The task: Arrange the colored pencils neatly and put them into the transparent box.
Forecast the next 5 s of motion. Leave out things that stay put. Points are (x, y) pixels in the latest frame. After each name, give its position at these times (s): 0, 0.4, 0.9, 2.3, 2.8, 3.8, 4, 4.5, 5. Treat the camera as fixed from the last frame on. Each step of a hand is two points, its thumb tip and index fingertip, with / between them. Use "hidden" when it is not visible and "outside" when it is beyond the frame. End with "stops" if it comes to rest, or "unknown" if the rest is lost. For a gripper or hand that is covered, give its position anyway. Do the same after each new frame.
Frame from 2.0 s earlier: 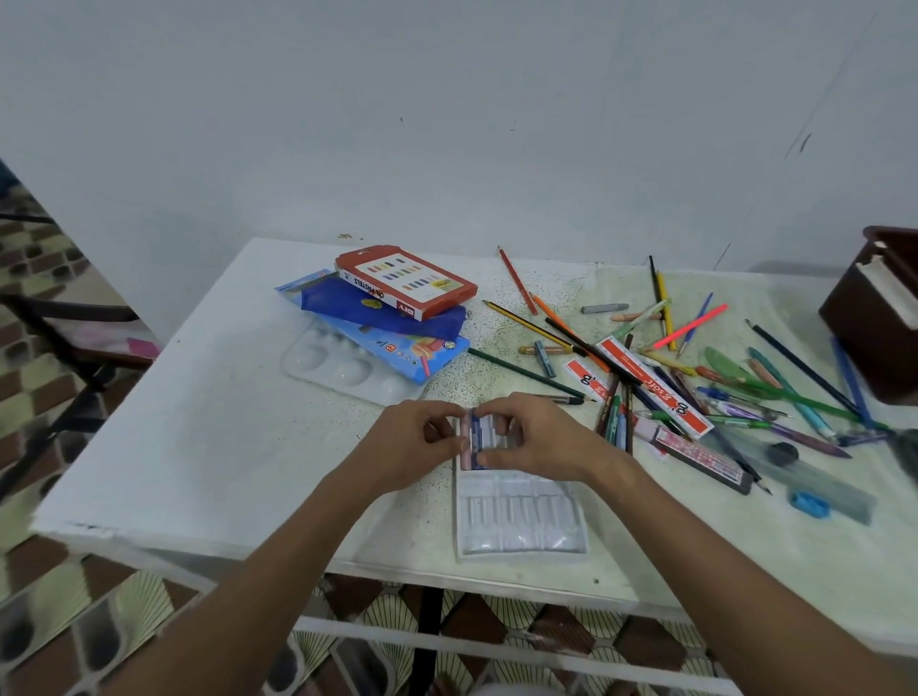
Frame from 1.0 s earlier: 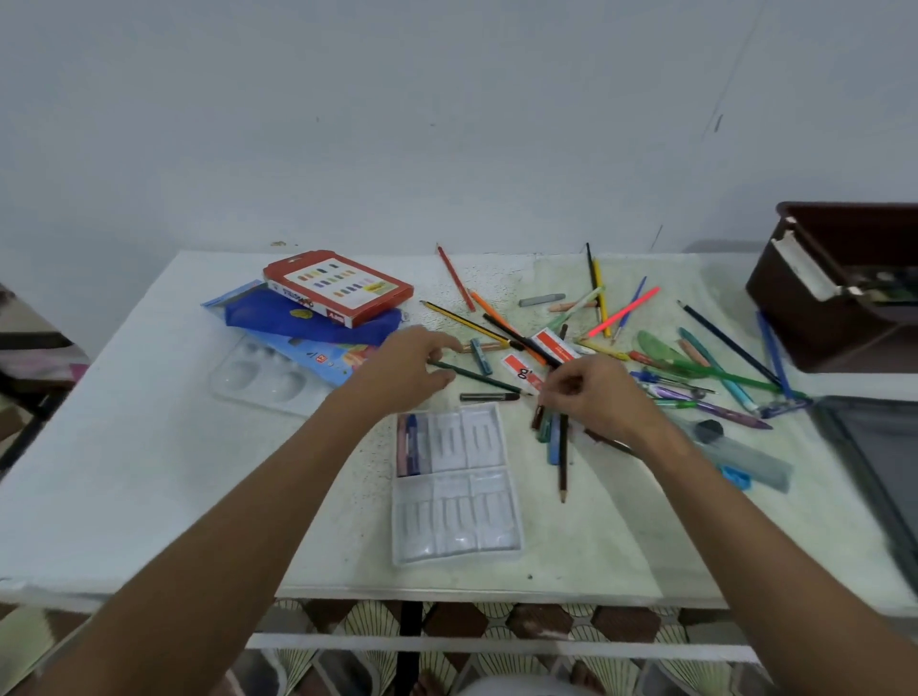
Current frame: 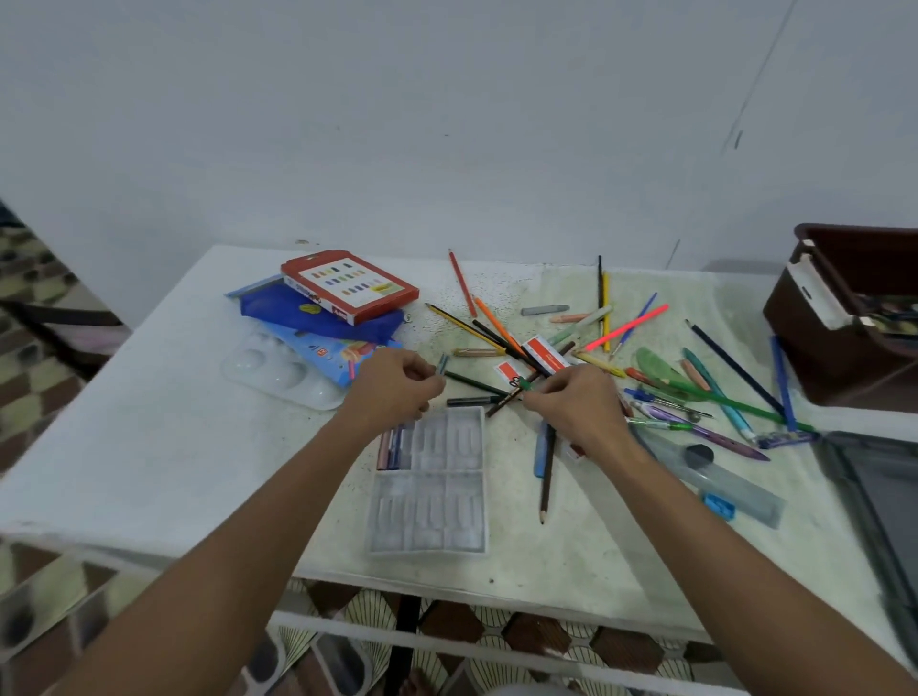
teal crayon: (440, 367) (395, 421) (402, 431) (404, 450) stops
green crayon: (525, 383) (441, 428) (413, 446) stops
black crayon: (472, 402) (472, 402) (472, 402) (472, 402) (479, 399) (415, 435) (419, 436) (429, 446) (430, 447)
light blue crayon: (541, 452) (541, 452) (541, 452) hidden (540, 445) (455, 439) (444, 443) stops
left hand: (441, 376)/(434, 380) (396, 424)/(391, 426) (401, 434)/(403, 431) (431, 405)/(428, 395) (468, 388)/(472, 379) (416, 452)/(411, 434) (421, 451)/(418, 426) (425, 444)/(432, 429) (427, 451)/(441, 437)
right hand: (519, 395)/(531, 400) (432, 420)/(442, 422) (408, 436)/(421, 423) (462, 430)/(459, 410) (524, 446)/(544, 457) (450, 442)/(456, 451) (439, 444)/(452, 459) (440, 448)/(435, 421) (436, 462)/(432, 444)

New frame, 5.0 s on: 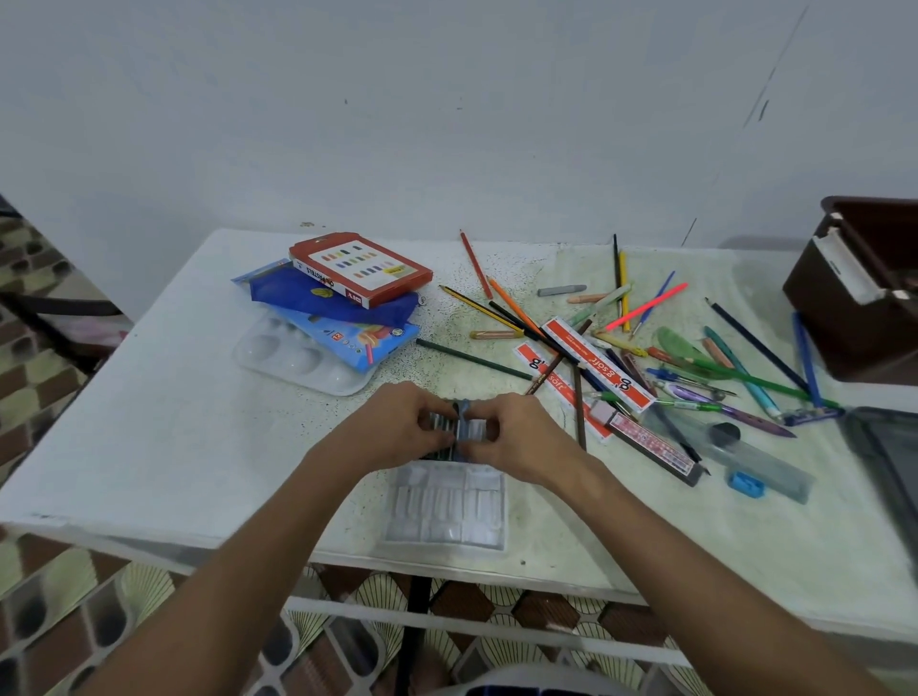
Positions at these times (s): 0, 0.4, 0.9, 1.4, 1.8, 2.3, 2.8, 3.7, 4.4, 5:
ochre crayon: (495, 334) (495, 334) (500, 333) (496, 339) (470, 368) (473, 419) (477, 440) (478, 433) stops
gray crayon: (561, 290) (561, 290) (562, 290) (553, 292) (526, 358) (493, 407) (487, 433) stops
peach crayon: (588, 299) (588, 299) (588, 299) (588, 299) (588, 299) (588, 299) (588, 299) (588, 299) (593, 302) (560, 304)
left hand: (452, 434)/(465, 420) (478, 351)/(474, 334) (496, 337)/(493, 321) (489, 345)/(485, 340) (466, 385)/(461, 381) (478, 426)/(469, 424) (479, 427)/(489, 415) (518, 373)/(514, 361) (583, 303)/(579, 293) (550, 295)/(551, 289)
right hand: (462, 445)/(456, 427) (532, 342)/(536, 328) (567, 293)/(565, 275) (559, 299)/(554, 292) (525, 363)/(523, 354) (479, 418)/(495, 406) (491, 436)/(475, 412) (557, 391)/(553, 375) (627, 353)/(635, 344) (641, 319)/(639, 309)

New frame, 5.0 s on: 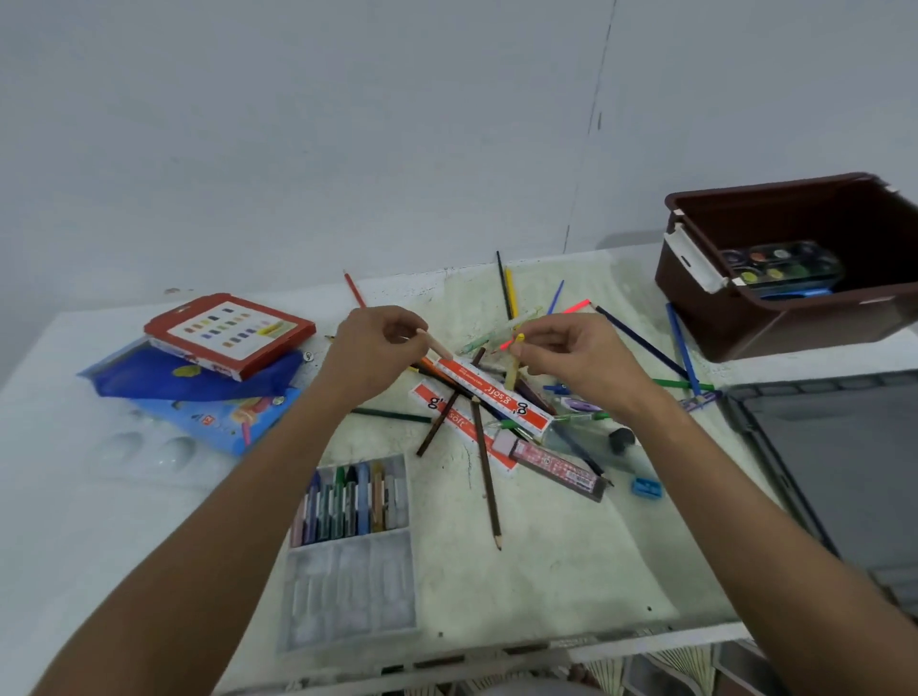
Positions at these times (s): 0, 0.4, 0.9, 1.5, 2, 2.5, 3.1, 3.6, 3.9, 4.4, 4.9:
yellow crayon: (514, 363) (416, 467) (400, 488) stops
peach crayon: (436, 346) (331, 503) (276, 625) (281, 619) stops
white crayon: hidden hidden hidden hidden hidden hidden hidden (487, 352) (409, 408) (293, 586) (294, 597)
brown crayon: hidden hidden hidden hidden hidden hidden hidden (520, 374) (451, 418) (331, 594) (313, 590)
left hand: (425, 338)/(426, 331) (321, 469)/(325, 448) (288, 583)/(285, 565) (292, 607)/(296, 578) (305, 563)/(300, 551) (476, 361)/(480, 348) (490, 365)/(490, 357) (490, 336)/(485, 336) (407, 384)/(404, 384) (292, 571)/(286, 578) (291, 573)/(294, 563)
right hand: (514, 350)/(512, 338) (398, 443)/(403, 430) (379, 462)/(396, 447) (393, 493)/(389, 462) (406, 493)/(403, 466) (534, 390)/(535, 374) (536, 402)/(539, 388) (538, 374)/(539, 349) (459, 395)/(465, 375) (311, 566)/(324, 560) (312, 572)/(317, 544)

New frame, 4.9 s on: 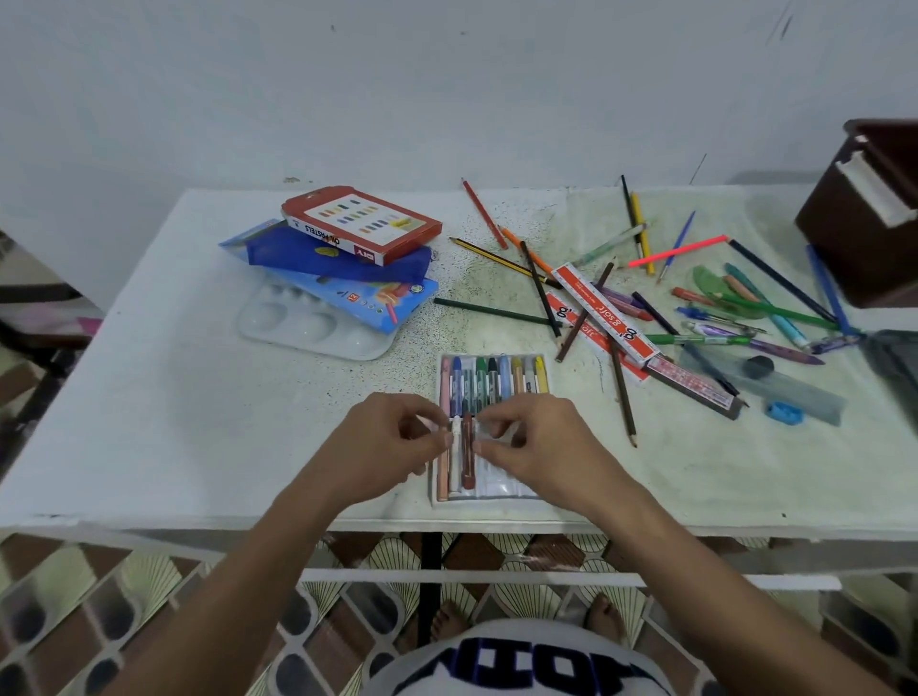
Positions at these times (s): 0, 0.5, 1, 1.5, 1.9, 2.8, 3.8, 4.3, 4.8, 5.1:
purple crayon: (618, 297) (618, 297) (618, 297) (618, 297) (618, 297) (618, 301) (540, 315) (481, 449) (485, 464) (486, 463)
red crayon: (627, 309) (627, 309) (627, 309) (627, 309) (627, 309) (624, 309) (598, 353) (509, 457) (495, 459) (497, 459)
left hand: (451, 433)/(451, 426) (465, 470)/(471, 420) (469, 472)/(481, 422) (465, 456)/(468, 429) (474, 447)/(479, 430) (609, 285)/(612, 286) (542, 325)/(536, 314) (485, 462)/(476, 439) (490, 460)/(496, 434) (493, 462)/(495, 430)
right hand: (473, 434)/(471, 414) (464, 468)/(456, 409) (468, 465)/(453, 418) (465, 456)/(460, 417) (476, 452)/(469, 421) (643, 319)/(641, 312) (593, 316)/(589, 307) (486, 428)/(502, 416) (496, 463)/(488, 430) (495, 465)/(490, 424)

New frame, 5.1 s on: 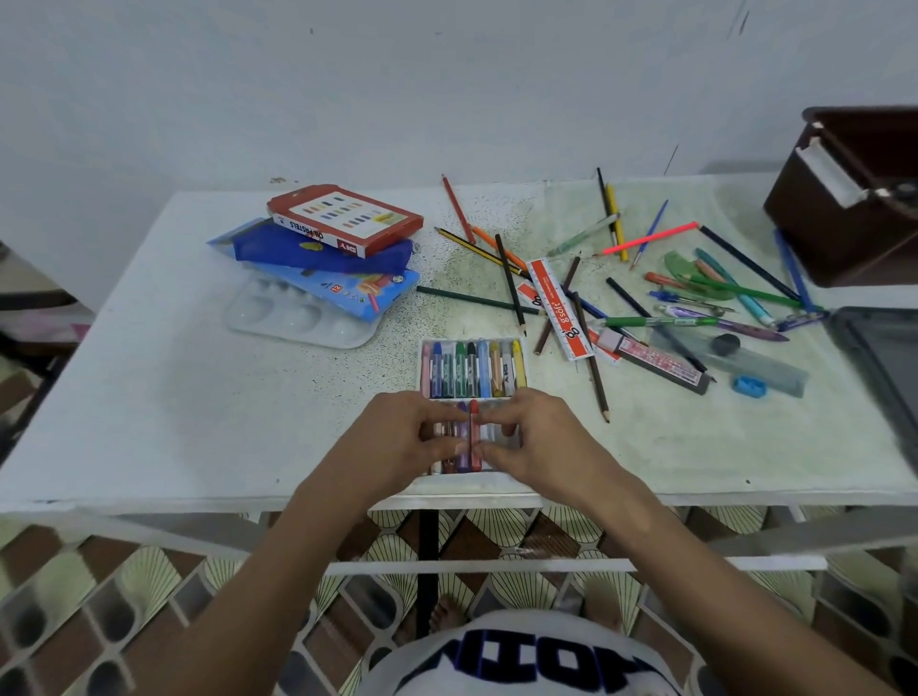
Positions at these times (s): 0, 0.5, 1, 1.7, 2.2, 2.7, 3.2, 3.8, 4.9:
orange crayon: (666, 281) (666, 281) (666, 281) (672, 276) (642, 272) (597, 271) (512, 362) (484, 433) (490, 435)
light orange crayon: (710, 273) (710, 273) (710, 273) (722, 270) (707, 272) (650, 307) (572, 355) (502, 424) (502, 435)
left hand: (470, 438)/(472, 408) (469, 442)/(465, 413) (560, 327)/(555, 312) (668, 272)/(671, 267) (631, 271)/(633, 268) (584, 272)/(585, 271) (499, 377)/(509, 360) (493, 451)/(492, 438) (498, 443)/(496, 416)
right hand: (471, 441)/(468, 404) (474, 444)/(470, 409) (631, 336)/(632, 325) (743, 269)/(740, 268) (704, 269)/(725, 272) (713, 257)/(722, 277) (569, 356)/(579, 370) (492, 424)/(501, 410) (500, 438)/(489, 400)

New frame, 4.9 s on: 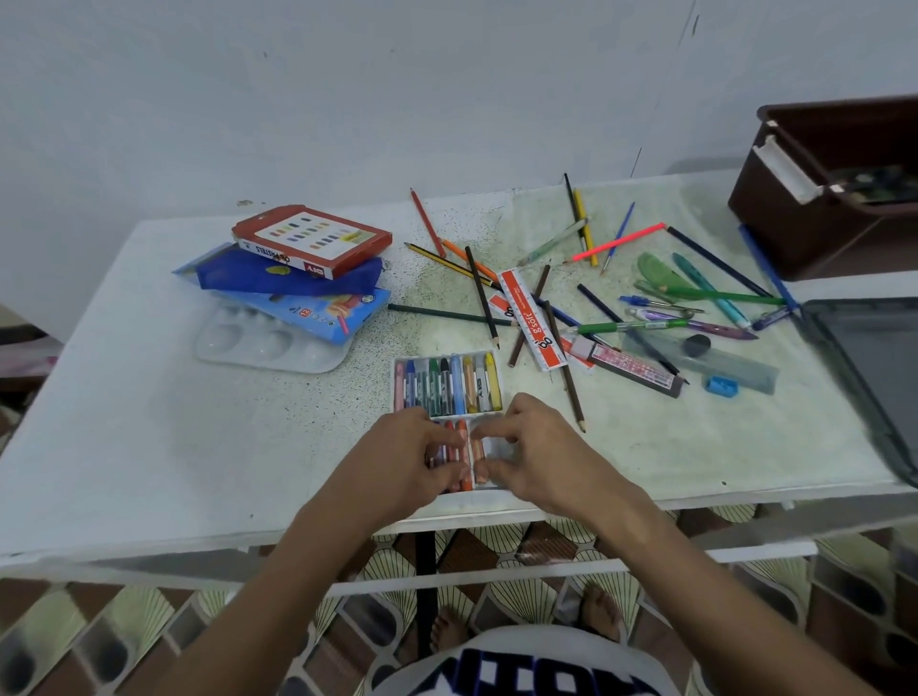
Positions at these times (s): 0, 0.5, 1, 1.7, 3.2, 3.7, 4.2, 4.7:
light green crayon: (654, 270) (654, 270) (654, 270) (652, 297) (495, 456) (494, 459) (494, 457) (495, 442)
dark blue crayon: (773, 317) (773, 317) (770, 315) (766, 313) (507, 442) (504, 449) (504, 451) (506, 437)
left hand: (474, 462)/(471, 434) (580, 343)/(575, 340) (643, 280)/(656, 266) (643, 291)/(649, 275) (501, 430)/(494, 421) (505, 451)/(503, 432) (501, 456)/(498, 433) (394, 323)/(390, 301)
right hand: (476, 456)/(463, 418) (667, 350)/(668, 341) (759, 309)/(773, 314) (751, 320)/(770, 315) (504, 465)/(505, 436) (504, 454)/(496, 420) (502, 452)/(492, 420) (497, 409)/(491, 400)

